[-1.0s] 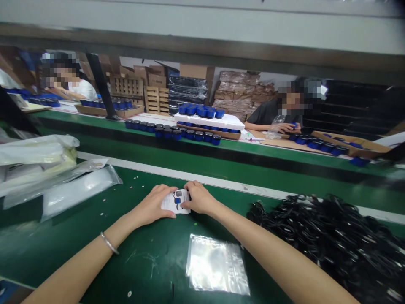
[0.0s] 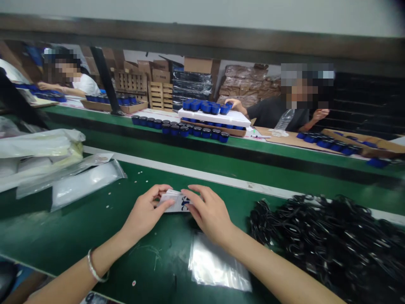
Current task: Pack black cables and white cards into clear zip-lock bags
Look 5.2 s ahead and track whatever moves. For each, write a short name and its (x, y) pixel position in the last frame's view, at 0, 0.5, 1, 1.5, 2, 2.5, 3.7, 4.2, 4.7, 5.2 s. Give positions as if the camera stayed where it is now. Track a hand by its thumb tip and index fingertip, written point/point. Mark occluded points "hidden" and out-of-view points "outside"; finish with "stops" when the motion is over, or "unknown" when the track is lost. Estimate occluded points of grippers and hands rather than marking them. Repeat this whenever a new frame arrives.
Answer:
stack of white printed cards: (175, 202) (170, 224) (166, 229) (168, 231) (168, 225) (163, 245) (172, 281) (168, 290) (169, 286) (174, 298)
left hand: (174, 199)/(171, 191) (167, 223)/(164, 210) (168, 229)/(167, 217) (163, 219)/(171, 228) (163, 214)/(167, 229) (135, 214)/(142, 206) (150, 252)/(152, 251) (143, 273)/(148, 241) (160, 264)/(169, 242) (163, 246)/(179, 241)
right hand: (190, 201)/(183, 192) (182, 220)/(175, 216) (181, 222)/(174, 220) (187, 231)/(175, 223) (188, 233)/(176, 228) (179, 242)/(171, 236) (187, 286)/(177, 263) outside outside outside

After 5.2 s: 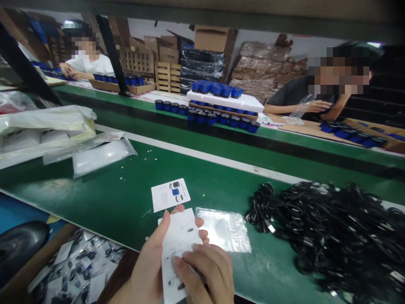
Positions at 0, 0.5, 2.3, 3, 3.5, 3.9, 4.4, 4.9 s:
stack of white printed cards: (180, 249) (186, 261) (223, 256) (231, 251) (233, 250) (235, 259) (223, 179) (223, 182)
left hand: (171, 211)/(185, 209) (188, 219)/(194, 226) unknown
right hand: (188, 264)/(178, 262) (205, 273)/(194, 275) (232, 253)/(235, 284) (241, 253)/(237, 292) (236, 253)/(223, 276) (239, 239)/(228, 252) (223, 182)/(224, 181) (233, 184)/(240, 172)

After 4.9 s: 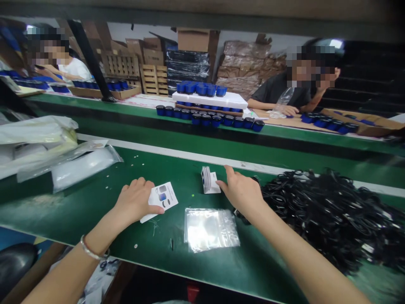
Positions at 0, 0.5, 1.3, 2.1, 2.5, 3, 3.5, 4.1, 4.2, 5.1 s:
stack of white printed cards: (159, 201) (169, 213) (159, 223) (167, 267) (172, 264) (181, 267) (193, 254) (202, 248) (203, 251) hidden
left hand: (161, 208)/(153, 189) (162, 216)/(165, 202) (137, 210)/(139, 206) (139, 246)/(187, 225) (180, 273)/(190, 230) (184, 248)/(195, 231) (198, 264)/(192, 289) (191, 255)/(184, 283) (189, 255)/(179, 283) (201, 186)/(198, 174)
right hand: (220, 182)/(226, 169) (176, 214)/(176, 200) (172, 217)/(169, 220) (189, 264)/(187, 275) (189, 256)/(191, 273) (196, 261)/(187, 271) (202, 244)/(206, 270) (206, 251)/(214, 290) (209, 257)/(213, 298) (213, 179)/(213, 175)

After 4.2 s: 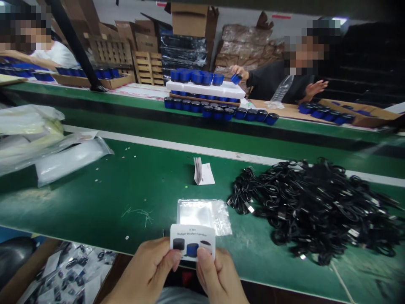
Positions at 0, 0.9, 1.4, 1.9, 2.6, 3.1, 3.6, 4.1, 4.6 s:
clear zip-lock bag: hidden hidden hidden hidden (197, 239) (194, 243) (186, 234) (178, 222) (174, 221)
left hand: (179, 245)/(169, 272) (194, 177)/(192, 165) (203, 188)/(201, 173) (189, 203)/(188, 210) (189, 225)/(185, 210) (185, 218)/(184, 214) (191, 244)/(188, 263) (190, 248)/(192, 261) (185, 246)/(186, 258)
right hand: (199, 246)/(202, 285) (206, 170)/(207, 166) (213, 186)/(207, 173) (221, 224)/(216, 212) (215, 236)/(219, 221) (210, 244)/(214, 223) (183, 257)/(195, 233) (200, 258)/(187, 253) (197, 249)/(188, 260)

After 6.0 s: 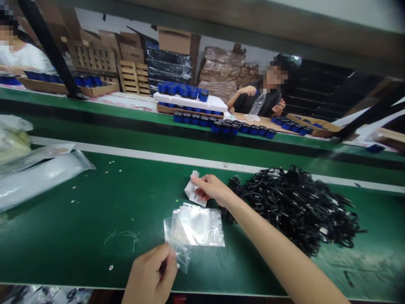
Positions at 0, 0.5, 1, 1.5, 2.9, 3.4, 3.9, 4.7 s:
clear zip-lock bag: (177, 242) (178, 242) (177, 243) (176, 242) (177, 219) (182, 233) (184, 237) (180, 224)
single folded white card: hidden hidden hidden (199, 181) hidden (186, 242) (178, 230) (178, 221)
left hand: (172, 249)/(164, 277) (173, 248)/(164, 274) (173, 248)/(167, 275) (171, 247)/(166, 273) (170, 236)/(171, 251) (185, 260)/(187, 275) (187, 257)/(191, 268) (190, 239)/(191, 255)

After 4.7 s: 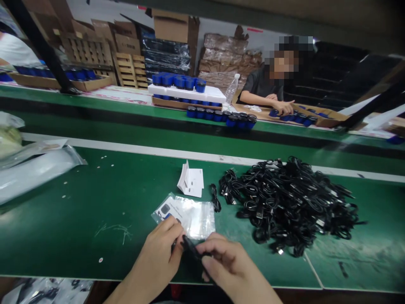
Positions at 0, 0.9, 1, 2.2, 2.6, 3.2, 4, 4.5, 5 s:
clear zip-lock bag: (170, 218) (167, 225) (168, 227) hidden hidden (184, 284) (225, 234) (186, 236) (177, 234)
single folded white card: (168, 215) (162, 224) (163, 222) hidden hidden (183, 299) (231, 242) (188, 242) (178, 240)
coiled black cable: (193, 250) (181, 246) (179, 246) hidden hidden (178, 281) (223, 237) (182, 238) (173, 235)
left hand: (179, 232)/(180, 248) (173, 255)/(181, 262) (169, 257)/(178, 265) unknown
right hand: (206, 247)/(198, 246) (188, 251)/(188, 244) (187, 270)/(184, 245) unknown

